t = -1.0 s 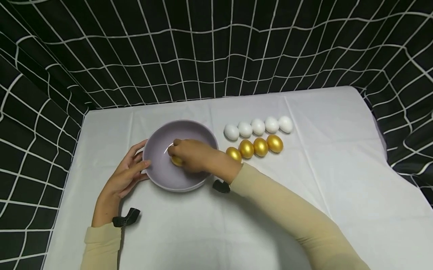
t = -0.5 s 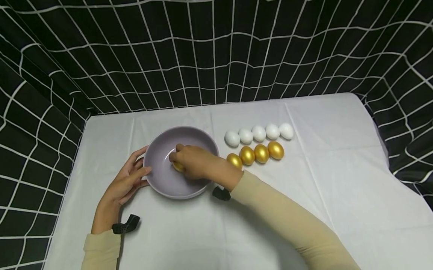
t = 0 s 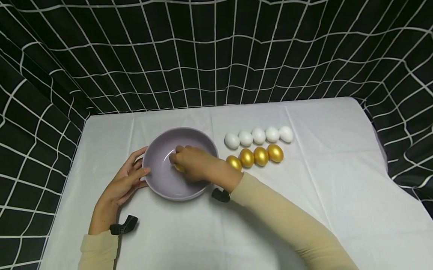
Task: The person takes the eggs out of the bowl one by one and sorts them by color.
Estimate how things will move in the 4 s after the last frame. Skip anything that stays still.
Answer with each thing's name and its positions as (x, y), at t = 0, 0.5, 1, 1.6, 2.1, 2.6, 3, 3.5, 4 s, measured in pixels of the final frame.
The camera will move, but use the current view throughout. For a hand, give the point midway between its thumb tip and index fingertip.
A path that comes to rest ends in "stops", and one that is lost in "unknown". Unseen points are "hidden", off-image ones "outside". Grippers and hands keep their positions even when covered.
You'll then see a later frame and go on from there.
golden egg: (179, 166) (180, 165) (187, 160) (221, 144) (254, 140) (272, 138) (282, 139) (290, 144) (289, 152)
right hand: (192, 166) (194, 165) (196, 160) (229, 146) (260, 140) (276, 137) (285, 138) (291, 142) (289, 150)

